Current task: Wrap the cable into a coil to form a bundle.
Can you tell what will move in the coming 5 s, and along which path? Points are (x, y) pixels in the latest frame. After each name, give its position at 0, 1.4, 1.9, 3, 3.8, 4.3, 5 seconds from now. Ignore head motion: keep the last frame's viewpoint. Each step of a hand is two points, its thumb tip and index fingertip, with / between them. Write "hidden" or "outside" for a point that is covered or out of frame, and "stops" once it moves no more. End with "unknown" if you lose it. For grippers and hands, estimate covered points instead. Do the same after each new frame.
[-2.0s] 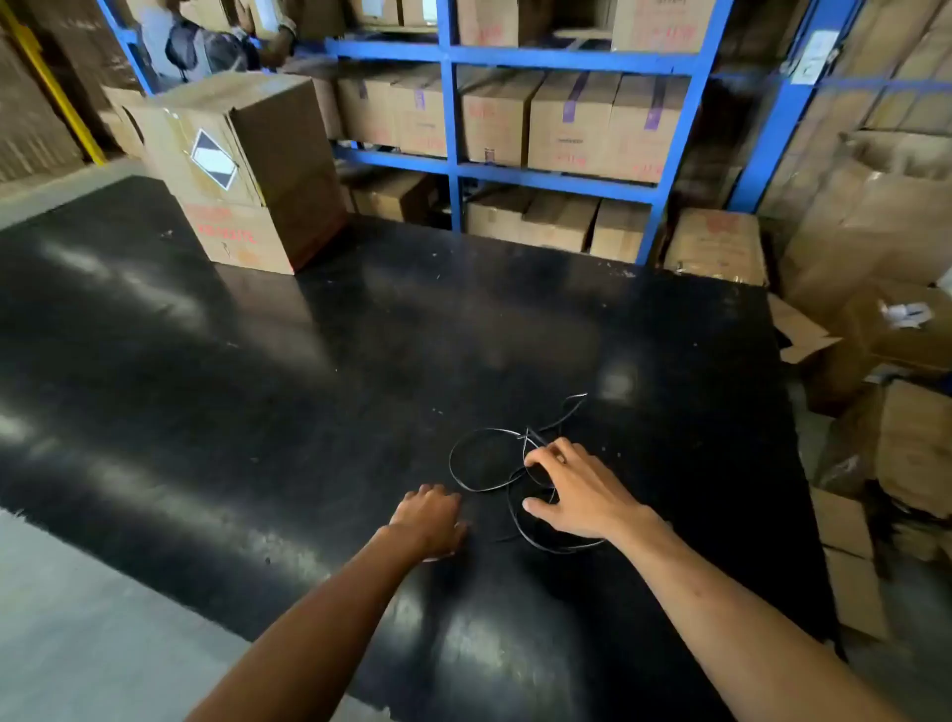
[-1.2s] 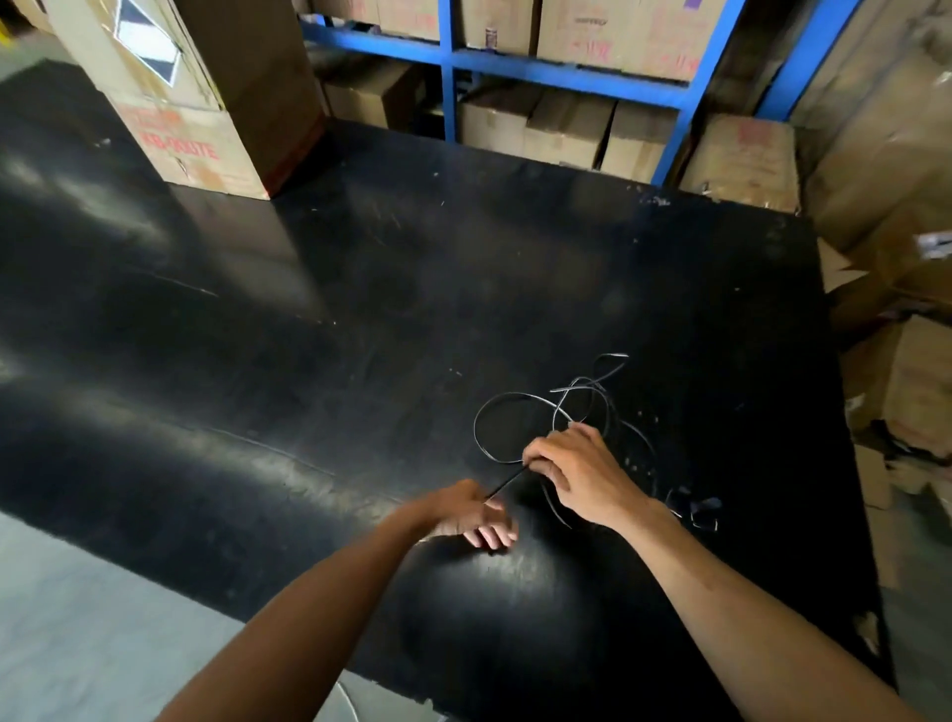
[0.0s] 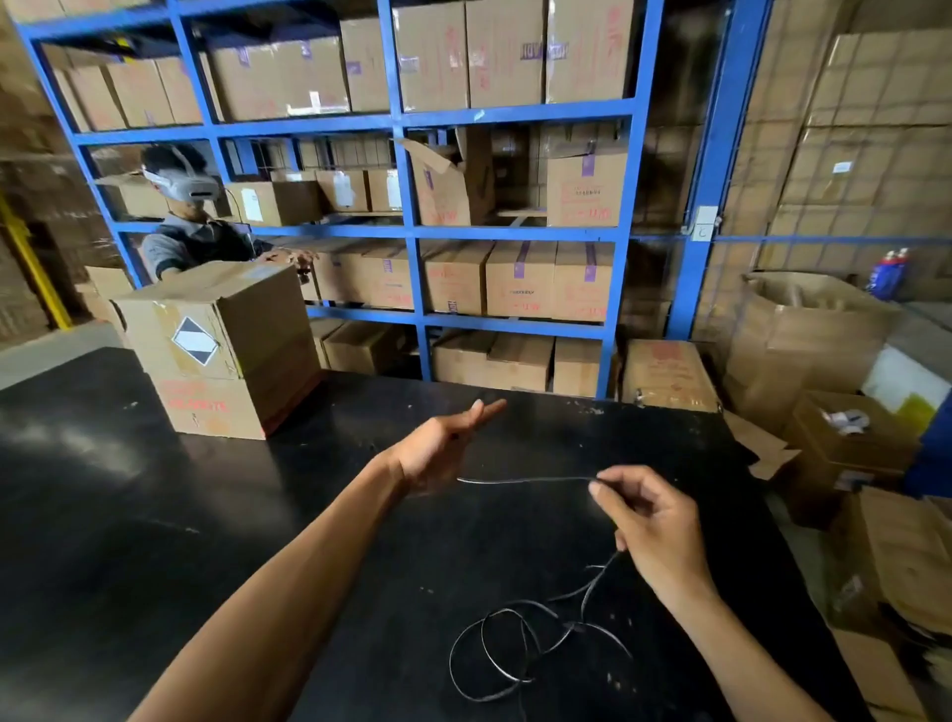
thin black cable: (550, 610) (634, 591) (538, 446) (557, 443) (543, 460) (538, 387) (516, 447)
left hand: (486, 404)/(511, 404) (531, 443)/(565, 442) (480, 345)/(532, 322) (524, 395)/(587, 384) (522, 422)/(551, 423) (501, 345)/(562, 328) (497, 410)/(527, 421)
right hand: (592, 497)/(596, 490) (623, 335)/(617, 330) (536, 468)/(523, 478) (563, 418)/(556, 437) (617, 279)/(608, 302) (548, 434)/(534, 443) (593, 341)/(598, 352)

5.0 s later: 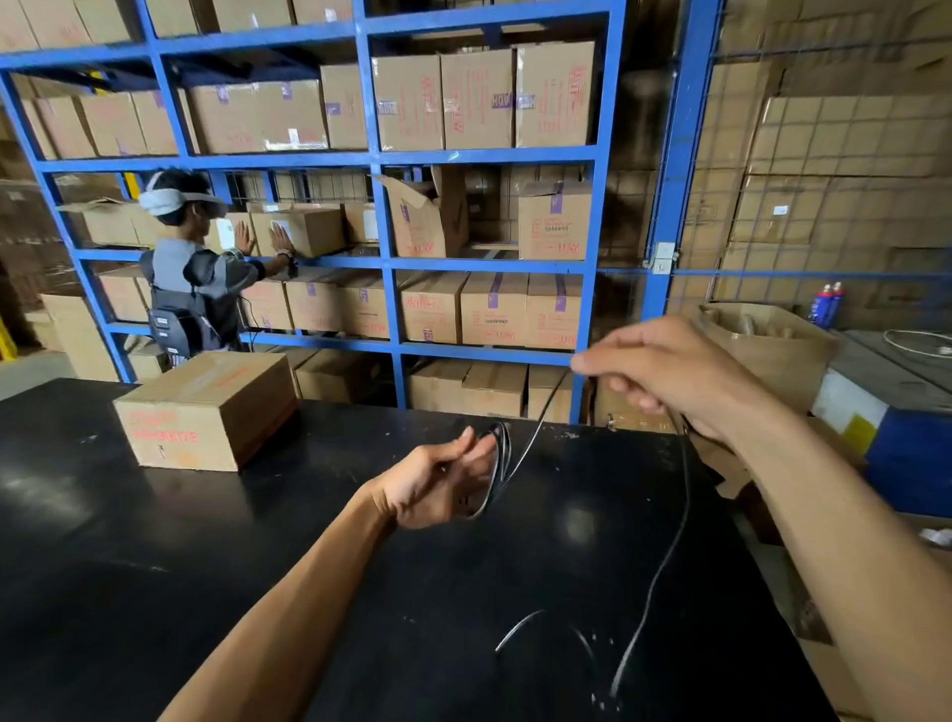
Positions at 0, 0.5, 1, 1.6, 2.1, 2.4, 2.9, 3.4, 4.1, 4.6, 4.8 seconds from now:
thin black cable: (501, 464) (514, 401) (434, 432) (521, 503) (424, 410) (448, 481) (547, 496) (468, 409) (530, 503) (487, 450) (489, 463)
left hand: (482, 430)/(510, 441) (473, 367)/(531, 347) (414, 392)/(449, 391) (492, 458)/(546, 461) (393, 372)/(428, 373) (435, 441)/(434, 472) (516, 445)/(579, 456) (447, 364)/(465, 384) (499, 453)/(548, 466) (454, 399)/(472, 445) (464, 423)/(456, 462)
right hand: (571, 363)/(575, 373) (530, 426)/(511, 434) (553, 432)/(555, 464) (533, 339)/(525, 336) (499, 500)/(502, 530) (544, 389)/(544, 410) (526, 395)/(526, 405) (530, 496)/(520, 514) (555, 395)/(543, 394) (533, 469)/(519, 465) (550, 468)/(544, 463)

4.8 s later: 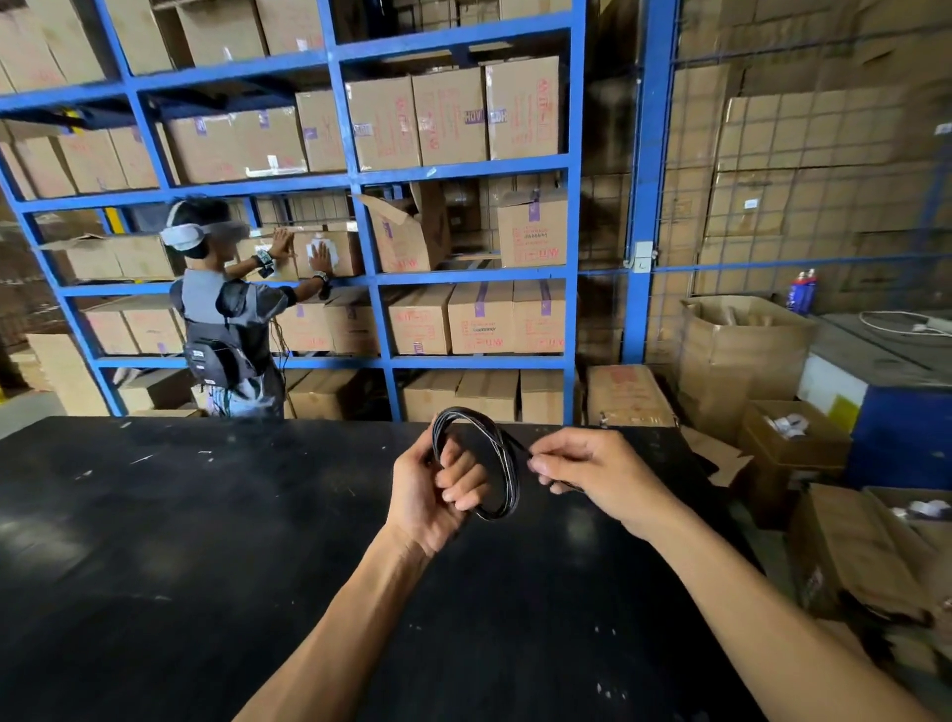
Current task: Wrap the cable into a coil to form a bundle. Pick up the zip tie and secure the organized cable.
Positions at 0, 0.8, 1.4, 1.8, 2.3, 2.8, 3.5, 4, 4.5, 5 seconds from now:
thin black cable: (478, 463) (495, 465) (489, 457) (509, 458) (519, 479) (518, 484) (525, 529) (526, 514) (515, 530) (529, 515)
left hand: (452, 426)/(445, 463) (467, 444)/(457, 470) (464, 438)/(456, 467) (441, 431)/(491, 469) (486, 449)/(502, 460) (486, 446)/(497, 447) (511, 480)/(515, 506) (513, 470)/(518, 489) (507, 487)/(514, 506) (518, 472)/(523, 496)
right hand: (536, 464)/(529, 459) (550, 471)/(533, 442) (518, 451)/(521, 441) (544, 438)/(524, 428) (539, 453)/(517, 436) (530, 450)/(518, 437) (520, 475)/(519, 464) (550, 501)/(545, 526) (523, 488)/(518, 472) (546, 476)/(527, 451)

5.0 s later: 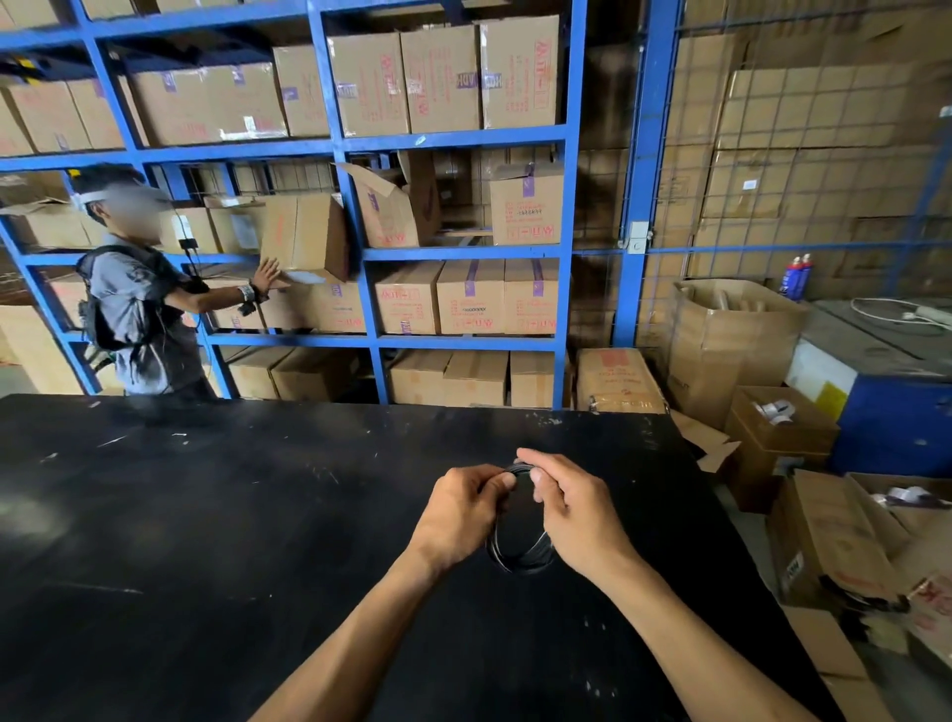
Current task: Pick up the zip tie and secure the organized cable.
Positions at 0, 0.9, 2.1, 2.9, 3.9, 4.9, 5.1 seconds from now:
thin black cable: (522, 520) (513, 529) (566, 663) (565, 638) (572, 633) (584, 568) (576, 578)
black cable clip with white pad: hidden hidden (681, 721) hidden (592, 591) (557, 612) (550, 630)
left hand: (511, 473)/(517, 499) (501, 464)/(516, 499) (560, 617)/(567, 636) (554, 588)/(553, 595) (580, 595)/(591, 620) (513, 547)/(536, 555) (541, 538)/(557, 532)
right hand: (542, 477)/(521, 450) (538, 483)/(524, 469) (693, 709)/(680, 707) (593, 633)/(578, 634) (591, 598)/(589, 576) (601, 547)/(600, 553) (594, 555)/(597, 564)

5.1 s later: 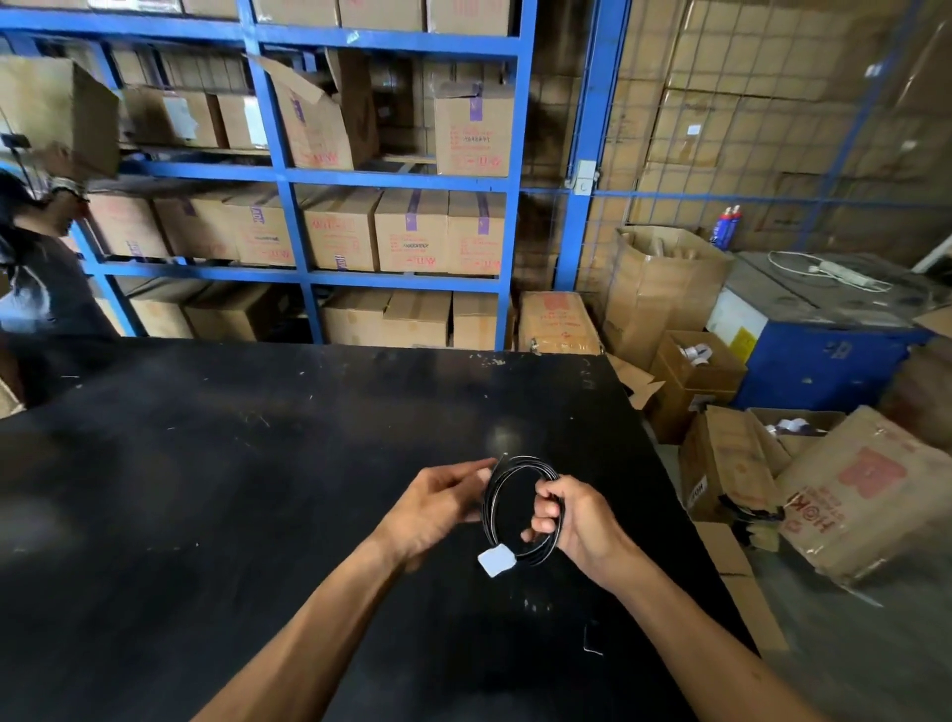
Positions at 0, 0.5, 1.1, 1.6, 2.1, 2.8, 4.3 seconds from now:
thin black cable: (524, 511) (503, 537) (524, 572) (519, 598) (535, 626) (523, 636) (515, 598)
black cable clip with white pad: (497, 560) (470, 581) (495, 611) (488, 636) (495, 645) (474, 648) (479, 556)
black cable clip with white pad: (593, 640) (593, 640) (593, 640) (598, 634) (580, 587) (537, 610) (553, 582)
left hand: (490, 474)/(505, 468) (486, 484)/(490, 515) (509, 533)/(516, 547) (503, 569)/(509, 578) (528, 591)/(532, 596) (514, 594)/(518, 607) (485, 579)/(484, 588)
right hand: (541, 488)/(544, 496) (517, 482)/(502, 507) (536, 516)/(526, 516) (608, 612)/(604, 592) (585, 577)/(587, 579) (537, 584)/(521, 584) (554, 583)/(549, 579)

